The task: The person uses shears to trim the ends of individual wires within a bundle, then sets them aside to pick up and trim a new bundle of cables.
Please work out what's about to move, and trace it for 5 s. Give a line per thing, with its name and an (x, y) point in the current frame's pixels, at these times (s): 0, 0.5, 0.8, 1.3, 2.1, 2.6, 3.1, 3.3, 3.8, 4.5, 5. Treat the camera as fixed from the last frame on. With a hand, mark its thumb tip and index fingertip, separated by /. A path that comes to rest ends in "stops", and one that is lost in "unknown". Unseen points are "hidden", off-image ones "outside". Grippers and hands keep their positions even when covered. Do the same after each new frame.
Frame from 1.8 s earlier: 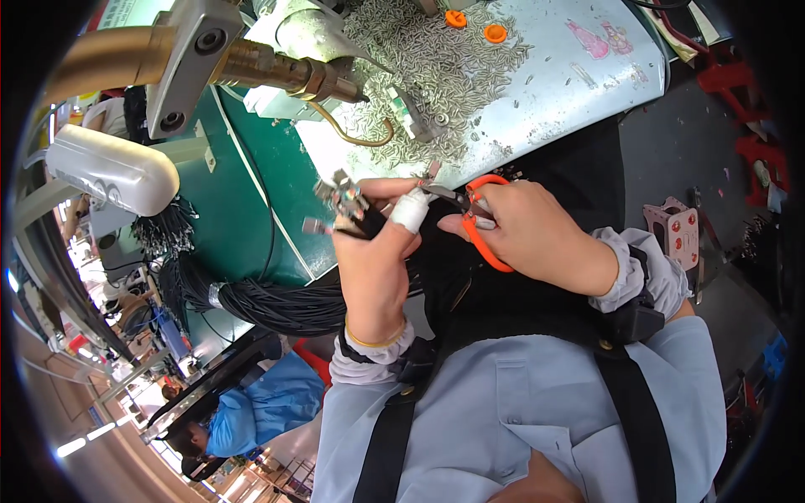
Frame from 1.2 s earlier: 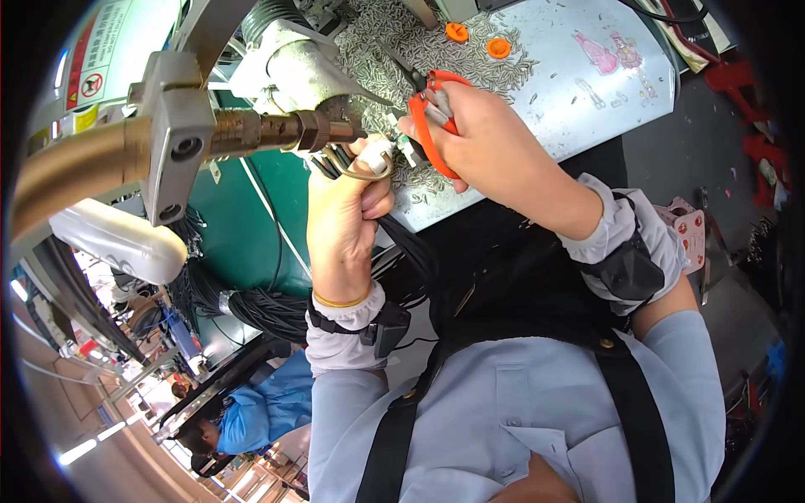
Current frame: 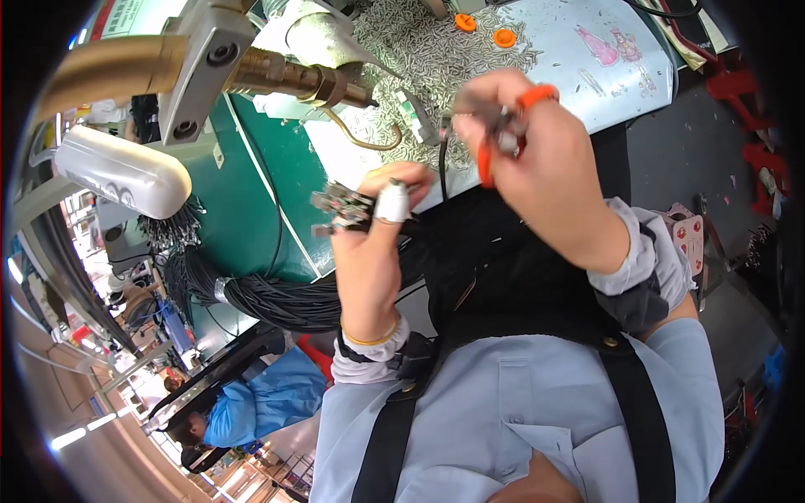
orange-handled shears: (506, 128) (493, 259) (514, 243) (515, 247) (503, 179) (432, 97) (440, 103) (483, 122) (503, 161) (497, 243) (502, 202)
bunch of black cables with connectors: (355, 214) (378, 216) (364, 226) (379, 230) (345, 174) (342, 149) (338, 153) (356, 202) (400, 226) (382, 227) (373, 244)
left hand: (410, 192)/(413, 177) (432, 223)/(428, 181) (415, 221)/(413, 191) (443, 224)/(432, 201) (397, 162)/(393, 149) (377, 134)/(374, 133) (381, 143)/(383, 136) (401, 174)/(404, 161) (447, 230)/(442, 202) (430, 229)/(422, 203) (429, 227)/(416, 207)
right hand: (473, 122)/(481, 113) (463, 207)/(455, 186) (464, 204)/(451, 185) (471, 213)/(459, 192) (469, 185)/(494, 185) (419, 105)/(442, 114) (425, 115)/(444, 115) (452, 132)/(468, 122) (453, 195)/(449, 175) (458, 205)/(458, 197) (450, 207)/(461, 195)

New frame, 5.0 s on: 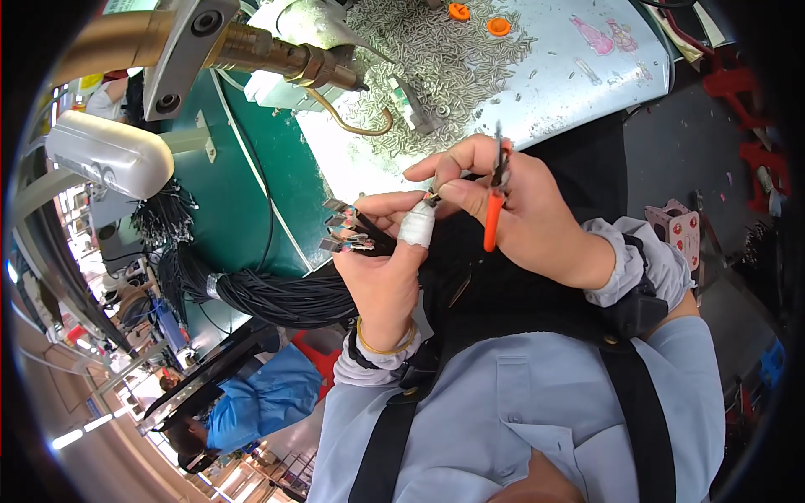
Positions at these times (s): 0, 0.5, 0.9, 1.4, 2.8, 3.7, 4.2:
orange-handled shears: (497, 191) (466, 222) (484, 214) (423, 79) (483, 139) (508, 226) (511, 234)
bunch of black cables with connectors: (365, 235) (357, 236) (346, 179) (333, 131) (384, 210) (377, 227) (377, 220)
left hand: (423, 217)/(409, 196) (406, 211)/(396, 200) (396, 174)/(395, 160) (373, 117)/(373, 123) (426, 201)/(423, 176) (436, 216)/(424, 189) (431, 213)/(425, 184)
right hand: (444, 196)/(455, 184) (445, 246)/(487, 222) (449, 241)/(490, 247) (402, 94)/(420, 103) (443, 161)/(447, 161) (466, 190)/(463, 179) (474, 195)/(460, 174)

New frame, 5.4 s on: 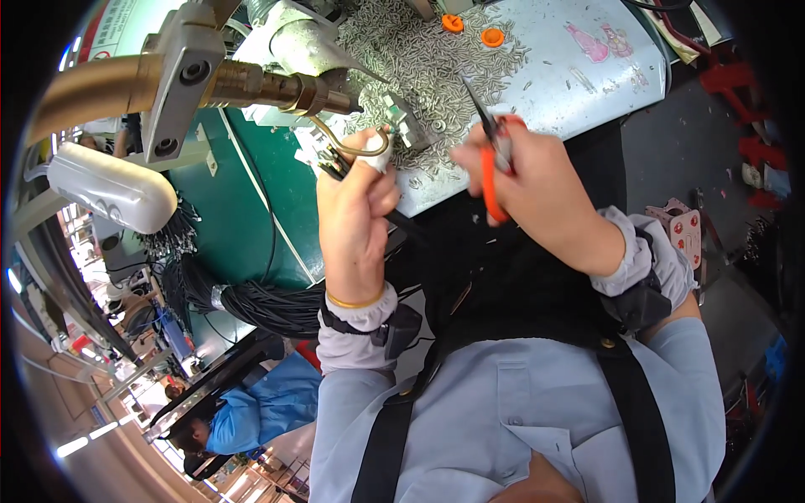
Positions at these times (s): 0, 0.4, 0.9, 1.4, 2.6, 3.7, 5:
orange-handled shears: (494, 153) (424, 97) (424, 98) (448, 208) (542, 234) (512, 209) (501, 201)
bunch of black cables with connectors: (337, 166) (330, 148) (328, 149) hidden (286, 248) (421, 248) (352, 185)
left hand: (382, 146)/(384, 134) (371, 131)/(371, 129) (372, 132)/(369, 137) (447, 214)/(444, 190) (296, 240)/(289, 215) (459, 232)/(447, 205) (398, 170)/(403, 156)
right hand: (457, 160)/(483, 164) (408, 113)/(420, 121) (405, 110)/(420, 113) (437, 175)/(441, 155) (551, 234)/(537, 221) (488, 205)/(479, 190) (466, 215)/(493, 216)

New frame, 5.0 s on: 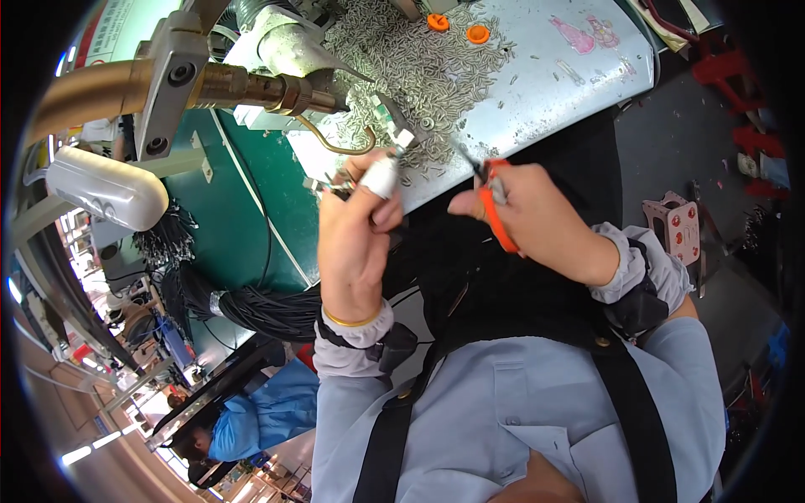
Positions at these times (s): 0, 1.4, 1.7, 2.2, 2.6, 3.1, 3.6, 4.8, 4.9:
orange-handled shears: (492, 196) (485, 115) (455, 233) (480, 171) (488, 255) (505, 232) (503, 248) (477, 141) (423, 100)
bunch of black cables with connectors: (342, 186) (344, 217) (399, 234) (407, 234) (390, 236) (374, 247) (381, 267) (325, 169) (319, 154)
left hand: (387, 169)/(392, 155) (384, 184)/(387, 156) (457, 219)/(453, 193) (437, 225)/(430, 202) (412, 242)/(415, 202) (411, 245)/(412, 214) (422, 253)/(413, 221) (365, 152)/(367, 143) (362, 137)/(362, 128)
right hand: (457, 212)/(484, 212) (452, 126)/(454, 123) (435, 219)/(423, 205) (444, 205)/(440, 196) (449, 215)/(433, 208) (456, 227)/(440, 210) (460, 232)/(447, 218) (431, 168)/(461, 177) (396, 108)/(425, 117)

